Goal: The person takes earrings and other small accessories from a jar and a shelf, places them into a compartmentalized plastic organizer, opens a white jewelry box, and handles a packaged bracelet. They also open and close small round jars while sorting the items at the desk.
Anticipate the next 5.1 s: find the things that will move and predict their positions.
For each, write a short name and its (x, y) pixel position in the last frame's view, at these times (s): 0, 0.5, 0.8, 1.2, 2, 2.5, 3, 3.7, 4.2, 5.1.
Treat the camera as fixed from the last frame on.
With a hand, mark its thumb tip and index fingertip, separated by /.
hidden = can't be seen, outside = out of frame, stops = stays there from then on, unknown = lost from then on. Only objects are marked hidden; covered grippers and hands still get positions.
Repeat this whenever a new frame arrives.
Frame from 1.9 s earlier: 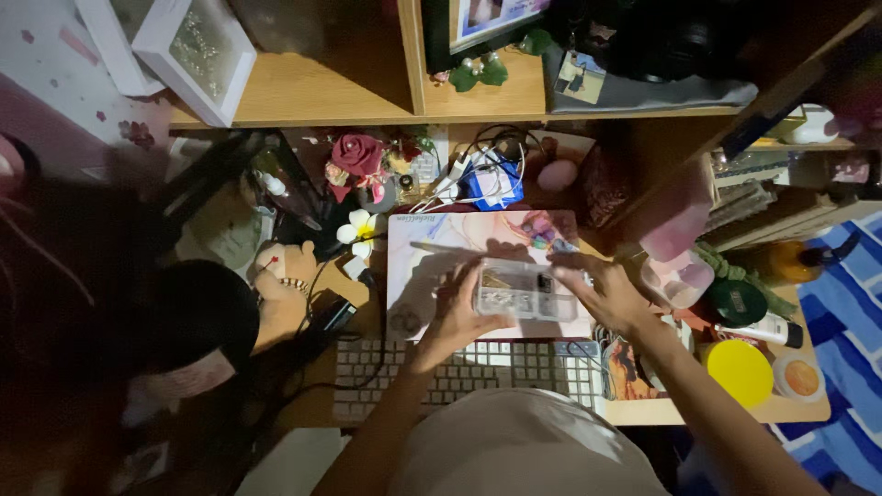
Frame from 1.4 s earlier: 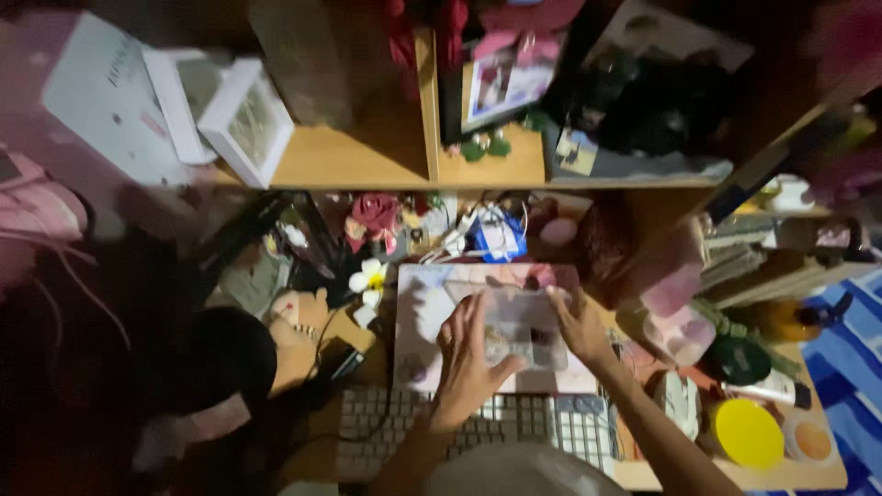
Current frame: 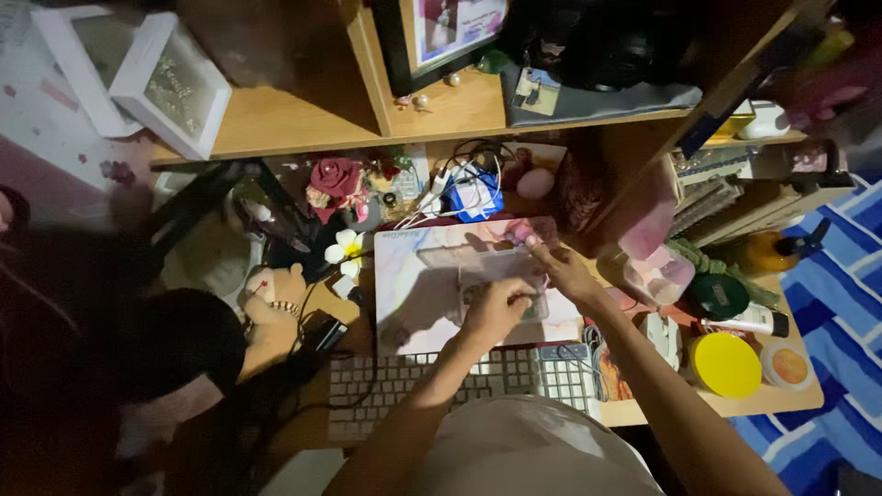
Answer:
dark green earring: (492, 61) (492, 61) (524, 103) (563, 157) (527, 297) (538, 305) hidden hidden hidden hidden
left hand: (531, 300)/(533, 291) (494, 172)/(499, 158) (487, 69)/(496, 54) (553, 166)/(547, 159) (522, 309)/(526, 304) (533, 306)/(534, 301) (521, 310)/(530, 288) (518, 302)/(515, 296) (516, 302)/(513, 302) (514, 306)/(522, 304)
right hand: (533, 244)/(532, 267) (533, 251)/(532, 270) (535, 249)/(534, 273) (535, 252)/(535, 267) (534, 244)/(529, 263) (532, 245)/(529, 268) (536, 252)/(543, 242) (543, 307)/(537, 293) (541, 307)/(532, 292) (534, 309)/(532, 295)

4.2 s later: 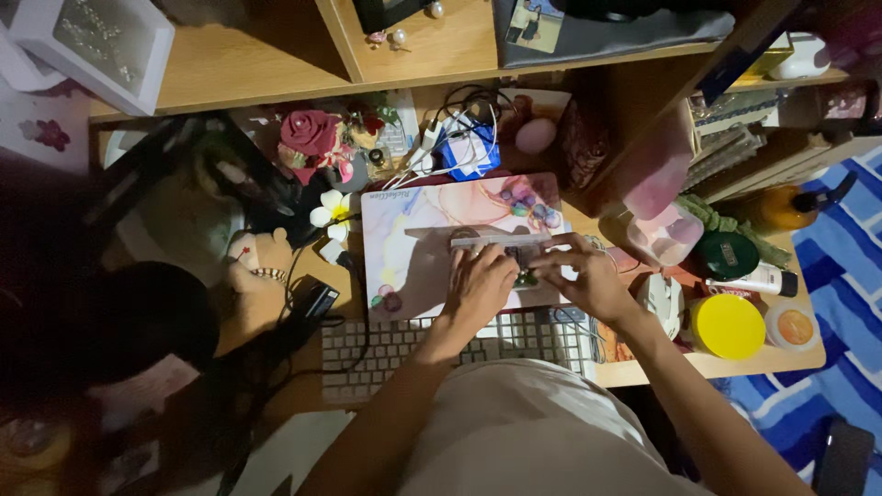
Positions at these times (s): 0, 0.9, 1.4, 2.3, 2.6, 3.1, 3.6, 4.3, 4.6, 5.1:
small clear plastic organizer: (502, 259) (501, 259) (508, 268) (496, 272) (493, 274) (476, 272) (472, 267) (457, 292) stops
clear organizer with colorful earrings: outside outside outside outside outside outside outside (205, 70) (388, 206) (443, 231)
left hand: (515, 273)/(512, 273) (514, 277)/(522, 275) (478, 265)/(484, 250) (457, 278)/(450, 245) (468, 292)/(454, 271) (460, 282)/(452, 270) (299, 117)/(291, 123) (159, 45)/outside (299, 212)/(305, 193) (349, 239)/(372, 227)
right hand: (542, 278)/(533, 262) (535, 280)/(533, 265) (575, 237)/(573, 230) (489, 307)/(484, 247) (487, 315)/(477, 261) (486, 308)/(484, 249) (489, 286)/(468, 240) (429, 296)/(418, 252) (459, 213)/(442, 203) (511, 210)/(483, 214)

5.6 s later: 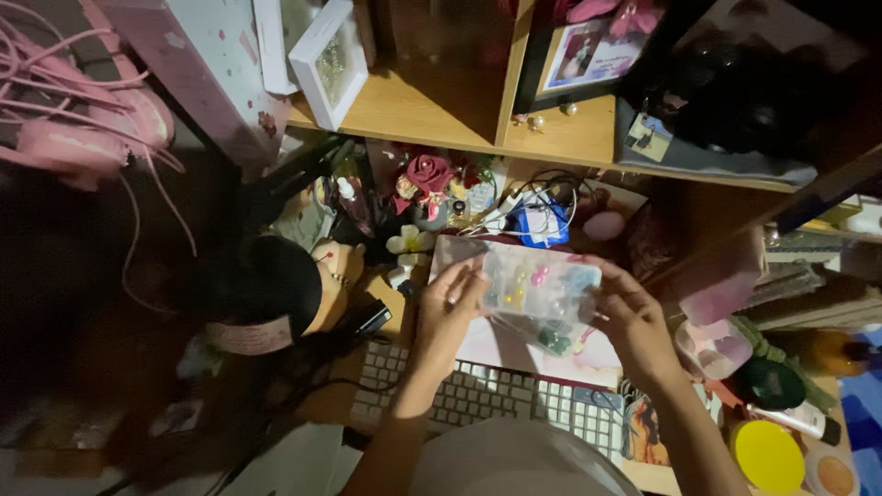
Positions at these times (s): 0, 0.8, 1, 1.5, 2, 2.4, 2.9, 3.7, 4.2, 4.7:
clear organizer with colorful earrings: (537, 285) (527, 325) (540, 328) (562, 313) (567, 313) (573, 313) (566, 317) (570, 313) (559, 317) (555, 312)
left hand: (485, 283)/(485, 265) (513, 309)/(498, 314) (525, 312)/(493, 283) (556, 148)/(578, 112) (575, 240)/(592, 215) (564, 324)/(581, 278) (593, 127)/(605, 107) (564, 323)/(582, 287) (543, 315)/(537, 276) (542, 326)/(542, 283)
right hand: (597, 296)/(585, 271) (543, 314)/(543, 306) (555, 323)/(561, 313) (572, 376)/(565, 359) (569, 377)/(566, 365) (570, 379)/(567, 364) (570, 382)/(567, 367) (567, 379)/(564, 366) (571, 304)/(572, 293) (555, 350)/(565, 287)

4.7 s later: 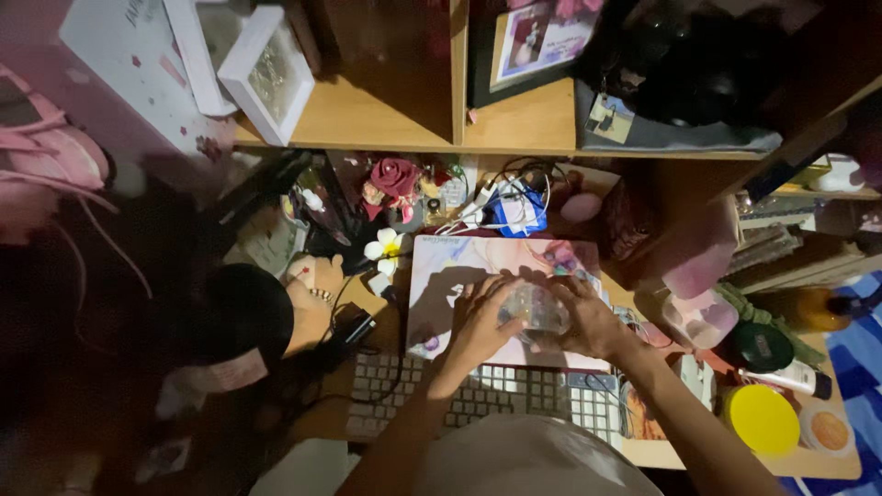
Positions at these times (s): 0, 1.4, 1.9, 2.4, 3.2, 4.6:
clear organizer with colorful earrings: (532, 309) (526, 310) (520, 319) (511, 349) stops
white framed jewelry display box: (266, 76) (271, 89) (312, 106) (475, 262) (499, 294) (507, 278)
left hand: (522, 323)/(517, 279) (340, 92)/(305, 35) (289, 117)/(265, 82) (410, 244)/(396, 209) (436, 264)/(432, 228) (299, 140)/(215, 127)
right hand: (537, 346)/(541, 280) (535, 334)/(541, 289) (527, 353)/(539, 293) (522, 285)/(507, 262) (510, 296)/(514, 276) (508, 280)/(497, 266)

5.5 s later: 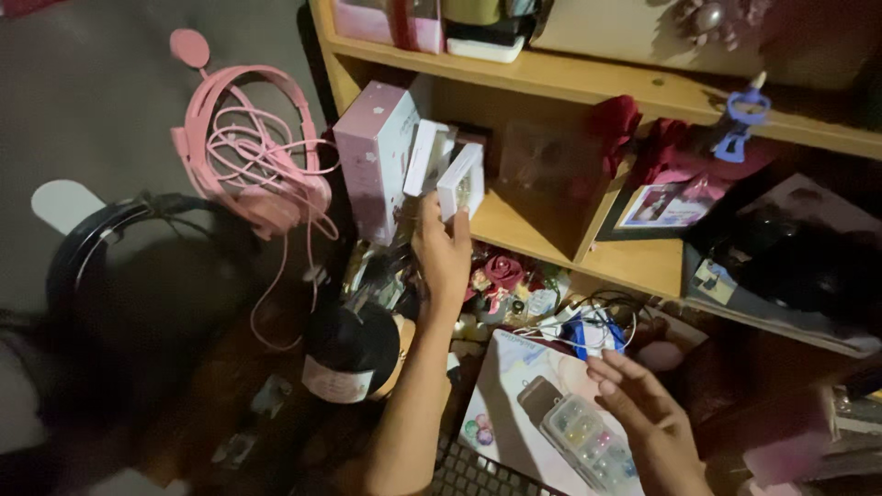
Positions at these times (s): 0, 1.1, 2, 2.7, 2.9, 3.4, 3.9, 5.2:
clear organizer with colorful earrings: (593, 444) (578, 431) (587, 432) (586, 437) stops
jar with yellow lid: outside outside outside outside outside (697, 419) (553, 302) (494, 192)
left hand: (461, 210)/(442, 192) (542, 370)/(534, 362) (673, 476)/(682, 431) outside outside (651, 401)/(653, 380) (600, 340)/(510, 273) (575, 413)/(554, 374)
right hand: (607, 385)/(607, 356) (577, 470)/(609, 420) outside/(750, 476) outside outside (694, 457)/(730, 386) (617, 383)/(603, 340) outside/(650, 457)

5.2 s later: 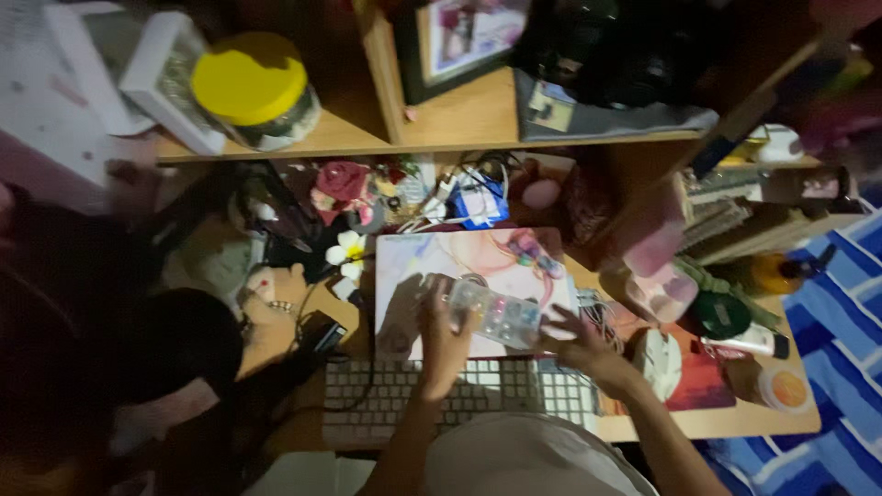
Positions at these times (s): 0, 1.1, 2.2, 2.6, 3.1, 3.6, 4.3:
small clear plastic organizer: hidden (517, 273) (434, 280) (386, 234) (335, 174) (311, 156) (267, 122)
clear organizer with colorful earrings: (495, 316) (543, 282) (464, 249) (429, 203) (442, 220) (485, 224) (464, 246)
translucent plastic compartment case: hidden (425, 313) (200, 6) outside outside stops
left hand: (472, 305)/(442, 276) (404, 283)/(385, 254) (280, 22)/outside (230, 11)/outside (295, 142)/(308, 101) (301, 3)/outside (168, 107)/(162, 56)
right hand: (552, 348)/(551, 305) (533, 299)/(525, 284) (472, 296)/(471, 272) (420, 264)/(418, 232) (421, 268)/(418, 230) (462, 270)/(464, 233) (443, 290)/(439, 245)

